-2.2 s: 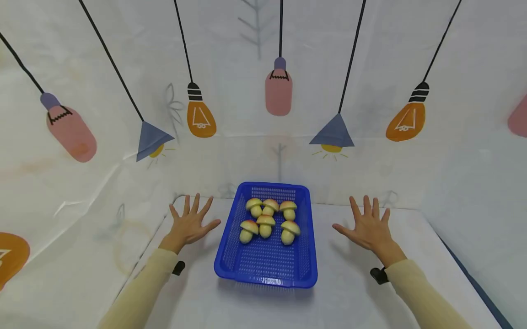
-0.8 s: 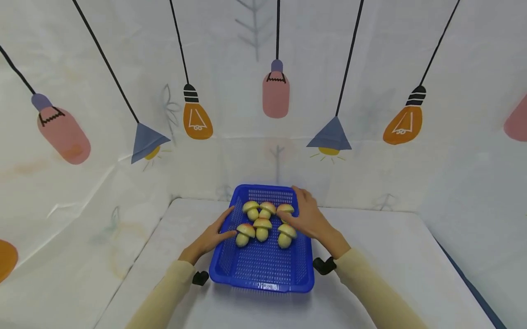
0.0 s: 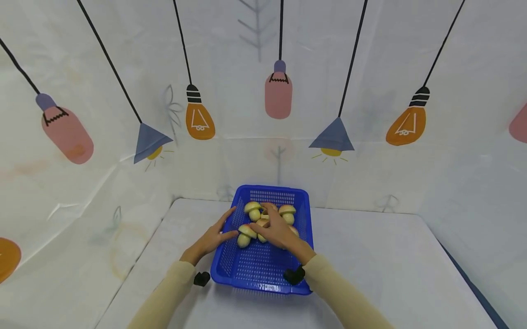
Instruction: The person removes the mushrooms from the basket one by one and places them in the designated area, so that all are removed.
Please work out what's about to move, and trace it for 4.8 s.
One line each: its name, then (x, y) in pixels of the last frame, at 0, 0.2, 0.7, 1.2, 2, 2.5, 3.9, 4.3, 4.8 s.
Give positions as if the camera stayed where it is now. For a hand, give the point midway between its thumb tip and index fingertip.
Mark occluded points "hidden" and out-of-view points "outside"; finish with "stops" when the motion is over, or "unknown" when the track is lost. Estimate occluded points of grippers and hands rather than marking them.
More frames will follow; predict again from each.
toy mushroom: (245, 236) (245, 236) (245, 236) (246, 239) (258, 240) (287, 226) (331, 242) (331, 246) (331, 248)
right hand: (254, 216) (252, 218) (244, 226) (244, 236) (255, 236) (284, 222) (331, 239) (332, 243) (332, 244)

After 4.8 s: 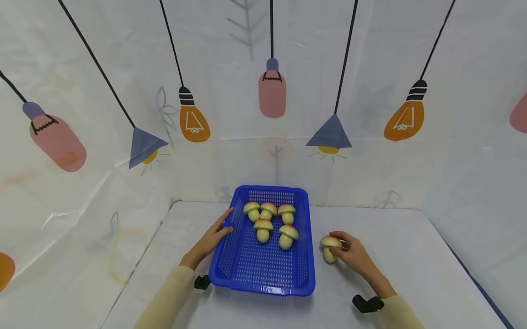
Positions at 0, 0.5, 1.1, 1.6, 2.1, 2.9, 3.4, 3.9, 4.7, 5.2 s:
right hand: (332, 243) (331, 242) (331, 243) (333, 237) (329, 219) (283, 212) (262, 217) (260, 219) (259, 229) (258, 229)

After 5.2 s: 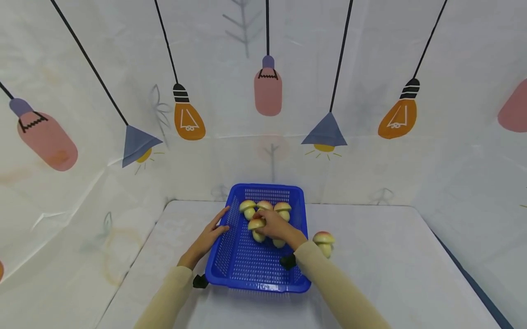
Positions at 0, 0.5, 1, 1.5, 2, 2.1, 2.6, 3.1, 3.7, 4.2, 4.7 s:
toy mushroom: (258, 229) (261, 221) (275, 217) (298, 215) (330, 226) (336, 229) (349, 241) (348, 246) stops
right hand: (254, 227) (259, 218) (274, 212) (302, 210) (335, 223) (340, 225) (354, 237) (353, 241) (351, 241) (352, 240) (349, 216)

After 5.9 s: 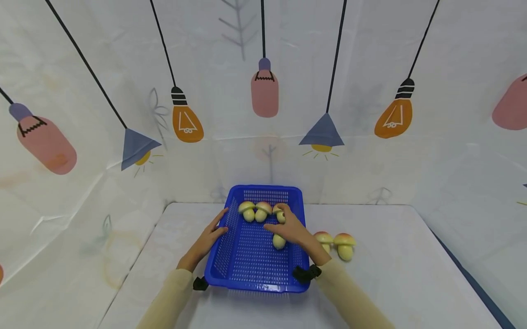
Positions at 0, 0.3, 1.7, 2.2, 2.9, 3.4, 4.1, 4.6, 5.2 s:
toy mushroom: (279, 239) (279, 239) (271, 242) (266, 243) (265, 237) (291, 224) (345, 218) (369, 231) (372, 246)
right hand: (272, 217) (271, 222) (266, 241) (265, 243) (265, 234) (293, 220) (349, 214) (375, 227) (376, 242)

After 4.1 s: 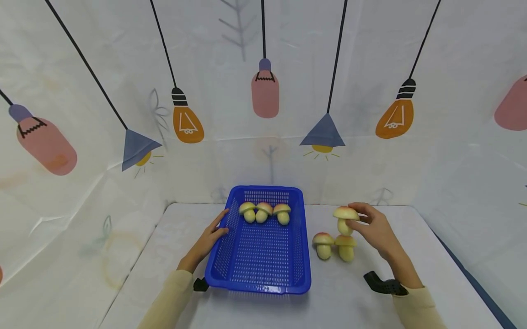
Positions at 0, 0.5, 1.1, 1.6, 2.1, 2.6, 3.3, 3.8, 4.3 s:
toy mushroom: (346, 219) (370, 232) (373, 247) (369, 249) stops
right hand: (350, 214) (376, 228) (378, 243) (375, 246) (374, 245) (374, 244) (373, 244) (373, 245) (375, 240)

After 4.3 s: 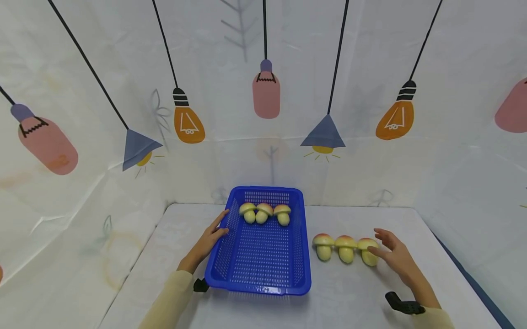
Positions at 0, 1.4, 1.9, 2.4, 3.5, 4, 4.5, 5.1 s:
toy mushroom: (282, 215) (282, 215) (282, 215) (282, 215) (275, 212) (273, 218) (273, 225) (271, 232)
right hand: (375, 241) (302, 216) (286, 213) (276, 208) (268, 217) (267, 221) (270, 227) (270, 232)

